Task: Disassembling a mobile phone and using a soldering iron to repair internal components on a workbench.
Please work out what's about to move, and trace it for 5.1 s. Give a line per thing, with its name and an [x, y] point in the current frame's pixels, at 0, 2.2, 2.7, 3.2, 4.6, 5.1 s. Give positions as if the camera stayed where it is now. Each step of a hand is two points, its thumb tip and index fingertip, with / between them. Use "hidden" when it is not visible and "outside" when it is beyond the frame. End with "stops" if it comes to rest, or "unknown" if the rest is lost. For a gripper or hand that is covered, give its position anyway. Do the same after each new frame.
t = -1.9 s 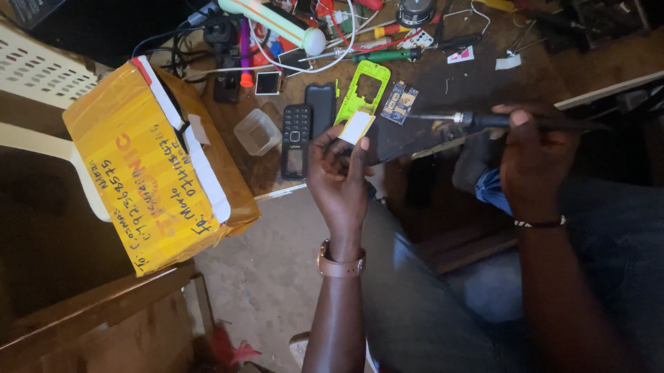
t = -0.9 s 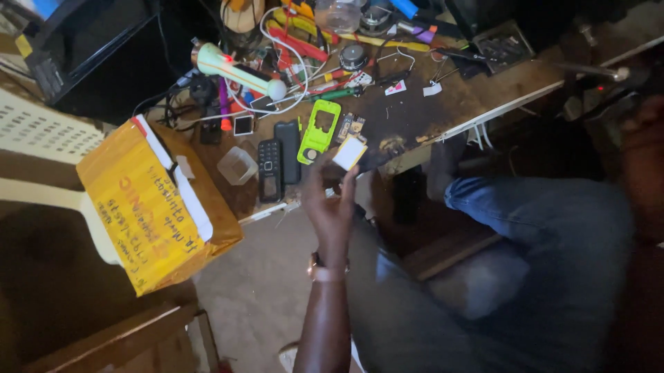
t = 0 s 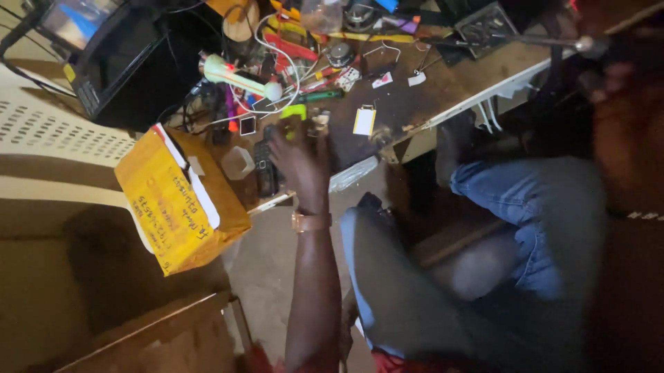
lime green phone casing: [294, 119] [271, 140] stops
small circuit board with metal shields: [320, 120] [294, 129] stops
left hand: [323, 140]/[304, 121] [363, 109]/[349, 110] [382, 108]/[360, 110] [370, 112]/[352, 115] [318, 159]/[304, 141] [282, 191]/[284, 179]

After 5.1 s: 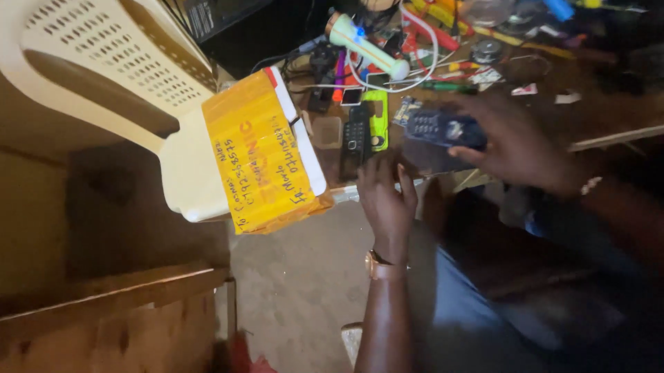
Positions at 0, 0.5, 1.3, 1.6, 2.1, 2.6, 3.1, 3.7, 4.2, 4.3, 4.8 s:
blue phone housing: [446, 130] [402, 149] [404, 143] [402, 147] [397, 143] stops
blue phone circuit board with keypad contacts: hidden hidden [404, 135] [402, 137] [389, 139] [493, 58] [510, 109] [491, 123] [457, 117] [453, 117] [477, 103]
dark phone front cover: [444, 126] [398, 145] [390, 106] stops
left hand: [399, 166]/[401, 154] [362, 174]/[369, 162] [387, 154]/[366, 133] [374, 152]/[365, 138] [350, 156]/[346, 146] [361, 156]/[349, 138] [512, 129]/[507, 81] [483, 136]/[470, 130] [440, 129]/[427, 118] [435, 129]/[429, 117] [455, 110]/[460, 92]
right hand: [456, 153]/[449, 98] [409, 162]/[391, 123] [395, 122]/[381, 91] [411, 142]/[398, 124] [413, 147]/[396, 124] [523, 73]/[504, 61] [526, 103]/[536, 130] [534, 106]/[533, 99] [498, 128]/[485, 111] [497, 129]/[485, 117] [497, 134]/[497, 114]

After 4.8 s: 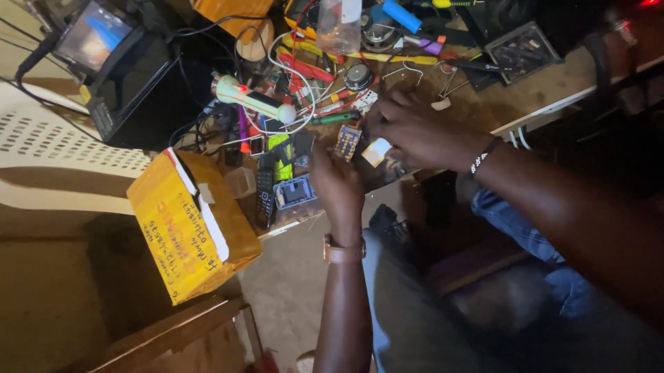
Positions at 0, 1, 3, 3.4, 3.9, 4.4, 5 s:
black-handled soldering iron: hidden hidden hidden [506, 133] [465, 147] [457, 149] [457, 149]
small white-backed LCD screen: [377, 151] [429, 91] [343, 164] stops
blue phone circuit board with keypad contacts: [348, 143] [368, 140] [358, 156] [362, 148] stops
left hand: [336, 150]/[337, 132] [377, 155]/[356, 123] [348, 177]/[331, 166] [381, 177]/[370, 154] [382, 177]/[372, 155] [377, 176]/[372, 154] [374, 177]/[373, 156]
right hand: [389, 157]/[382, 139] [440, 112]/[437, 79] outside [546, 140]/[561, 153] [492, 143]/[504, 148] [482, 145]/[486, 148] [480, 146]/[476, 146]

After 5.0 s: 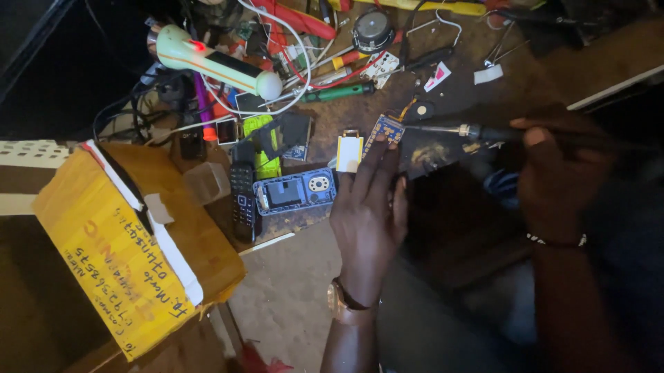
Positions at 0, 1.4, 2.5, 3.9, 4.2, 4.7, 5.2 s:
black-handled soldering iron: [496, 134] [491, 131] [485, 130] [484, 130] [481, 130] stops
right hand: [529, 130]/[522, 129] [523, 126]/[516, 126] [516, 125]/[511, 128] [517, 125]/[510, 127] [511, 125]/[504, 127] [508, 127]/[504, 124] [503, 126]/[499, 122]

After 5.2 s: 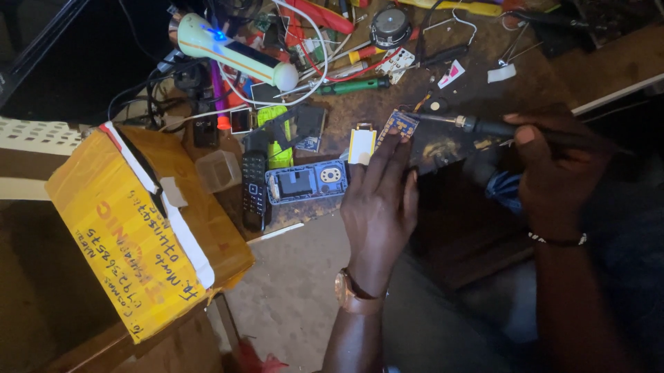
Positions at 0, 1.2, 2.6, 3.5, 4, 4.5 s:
black-handled soldering iron: [492, 127] [518, 120] stops
small white-backed LCD screen: [362, 146] [361, 146] [342, 182] [337, 176] [394, 195] [404, 173]
blue phone circuit board with keypad contacts: [400, 127] [395, 134] [395, 134] [395, 134] [395, 134] [387, 122]
left hand: [411, 170]/[408, 142] [375, 160]/[355, 142] [312, 189]/[332, 183] [309, 187]/[328, 185] [365, 180]/[382, 179] [377, 159]/[368, 115]
right hand: [517, 124]/[512, 121] [555, 120]/[549, 119] [560, 117]/[565, 122] [560, 114]/[562, 118] [562, 115]/[563, 119] [556, 111]/[547, 111]

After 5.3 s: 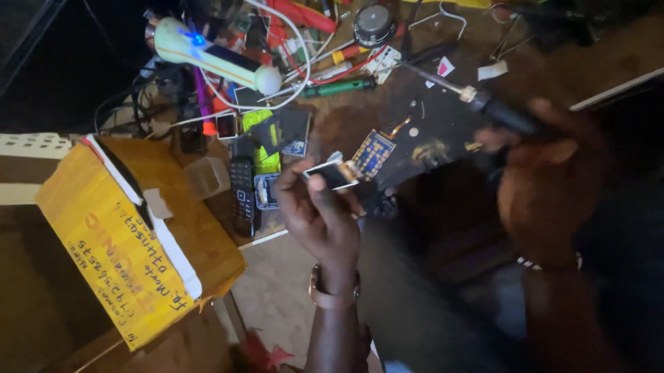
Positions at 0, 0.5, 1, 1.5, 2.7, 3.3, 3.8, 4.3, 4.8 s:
black-handled soldering iron: [500, 112] [457, 118] [513, 101] [508, 109] [495, 137] [473, 152] [470, 151] stops
small white-backed LCD screen: [332, 175] [387, 180] [351, 165] [376, 153] stops
blue phone circuit board with keypad contacts: [372, 153] [372, 153] [372, 153] [380, 142] [366, 162] stops
left hand: [313, 181]/[312, 169] [400, 196]/[387, 184] [366, 177]/[317, 147] [383, 165]/[365, 148] [386, 157]/[353, 136] stops
right hand: [543, 133]/[550, 112] [410, 190]/[460, 136] [542, 97]/[502, 112] [547, 126]/[535, 105] [541, 139]/[521, 134] [499, 150]/[492, 147] [494, 150]/[486, 146] stops

